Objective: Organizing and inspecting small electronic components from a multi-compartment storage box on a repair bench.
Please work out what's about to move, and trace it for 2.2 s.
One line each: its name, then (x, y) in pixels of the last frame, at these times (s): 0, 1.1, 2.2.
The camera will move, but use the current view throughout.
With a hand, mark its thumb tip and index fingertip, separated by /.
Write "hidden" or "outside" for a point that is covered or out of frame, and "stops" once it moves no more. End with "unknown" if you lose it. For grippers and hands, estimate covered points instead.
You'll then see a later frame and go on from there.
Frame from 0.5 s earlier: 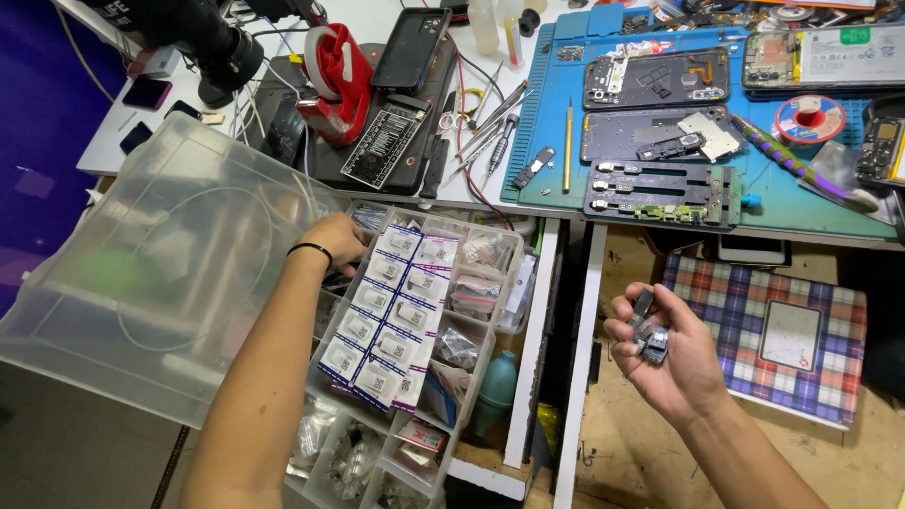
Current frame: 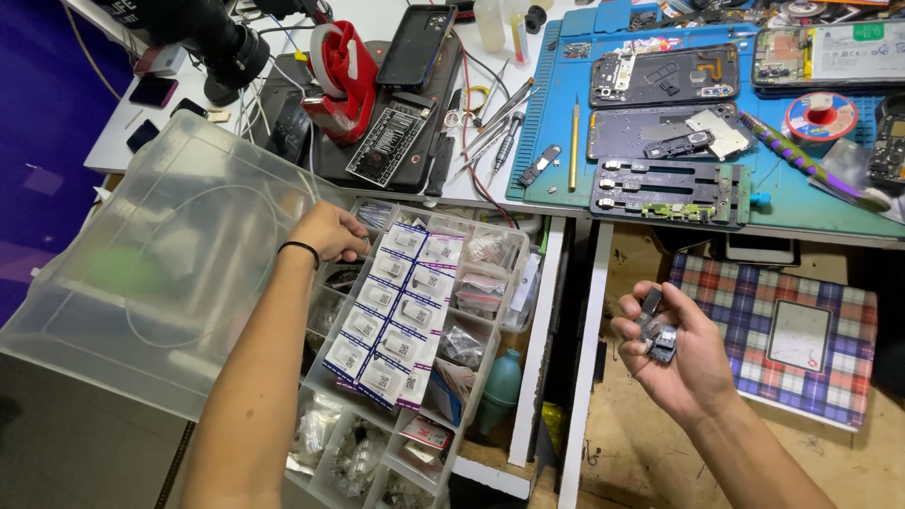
bunch of small black phone speaker modules: (656, 329) (638, 331) (636, 342)
left hand: (362, 252)/(363, 238) (616, 341)/(616, 319) (637, 370)/(634, 358)
right hand: (664, 287)/(638, 288) (665, 294)/(621, 288) (658, 286)/(618, 296)

